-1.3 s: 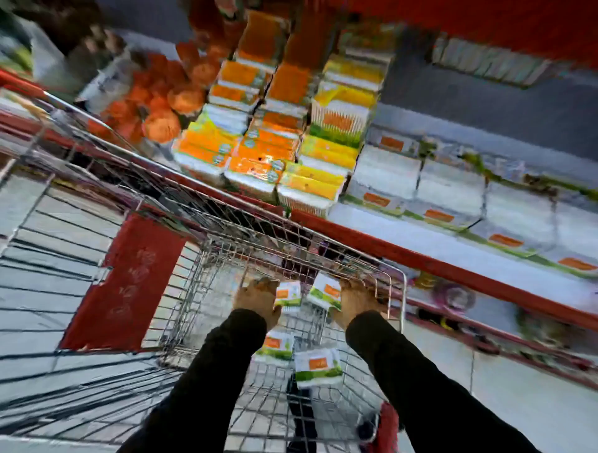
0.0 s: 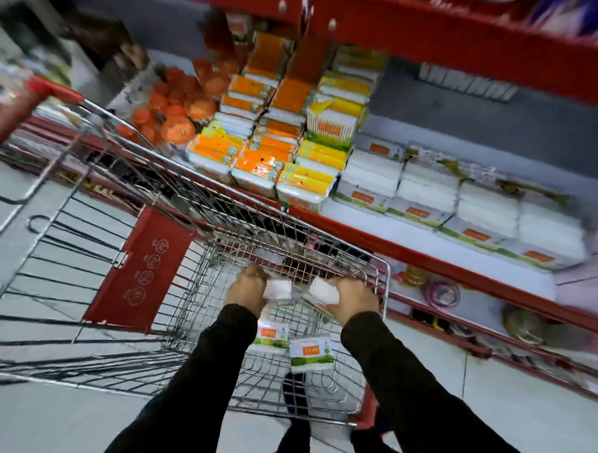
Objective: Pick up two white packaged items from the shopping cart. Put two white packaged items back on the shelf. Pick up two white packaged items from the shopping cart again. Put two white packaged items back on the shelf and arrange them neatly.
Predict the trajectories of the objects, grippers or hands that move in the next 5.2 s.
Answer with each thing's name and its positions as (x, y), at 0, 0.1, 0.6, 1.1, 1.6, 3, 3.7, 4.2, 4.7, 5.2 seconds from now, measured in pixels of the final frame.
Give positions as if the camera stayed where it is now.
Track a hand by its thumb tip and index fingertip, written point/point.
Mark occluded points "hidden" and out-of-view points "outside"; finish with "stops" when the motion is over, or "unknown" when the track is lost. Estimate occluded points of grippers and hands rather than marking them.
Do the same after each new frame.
white pack with green and orange label: (278, 290) (282, 287) (367, 212) (369, 214) (357, 209) stops
white pack with green and orange label: (322, 293) (334, 291) (416, 225) (403, 227) (411, 228) stops
white pack with green and orange label: (269, 336) (269, 336) (269, 336) (269, 336) (269, 336) (341, 286) (517, 258) (512, 253) (505, 247) (505, 247)
white pack with green and orange label: (311, 354) (311, 354) (311, 354) (311, 354) (311, 354) (417, 294) (547, 271) (555, 270) (540, 270) (540, 270)
left hand: (264, 299)/(264, 281) (268, 295)/(268, 273) (339, 207)/(352, 190) (339, 212)/(362, 192) (282, 319)/(289, 291) (335, 289)/(346, 263) (486, 243)/(501, 231) (500, 250)/(499, 221) (464, 236)/(453, 259) (444, 239)/(434, 254)
right hand: (329, 306)/(328, 286) (340, 305)/(336, 279) (433, 243)/(429, 213) (419, 238)/(416, 210) (326, 337)/(321, 314) (442, 309)/(436, 279) (597, 280)/(568, 256) (567, 276)/(579, 257) (586, 273)/(530, 284) (570, 269)/(518, 280)

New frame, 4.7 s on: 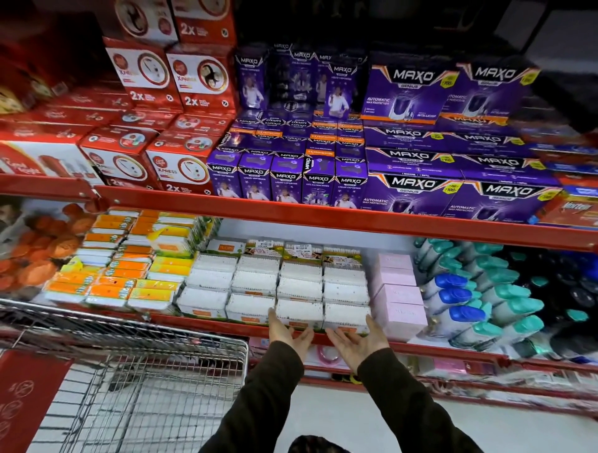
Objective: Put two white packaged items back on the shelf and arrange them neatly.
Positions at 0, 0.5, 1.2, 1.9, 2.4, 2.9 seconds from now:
left hand: (275, 306)/(287, 323) (261, 312)/(272, 323) (226, 292)/(234, 303) (174, 292)/(192, 302) (208, 283)/(200, 269) (238, 288)/(235, 265)
right hand: (362, 312)/(343, 329) (353, 312)/(336, 328) (314, 300)/(302, 321) (265, 291)/(255, 311) (256, 293)/(256, 278) (257, 287)/(271, 263)

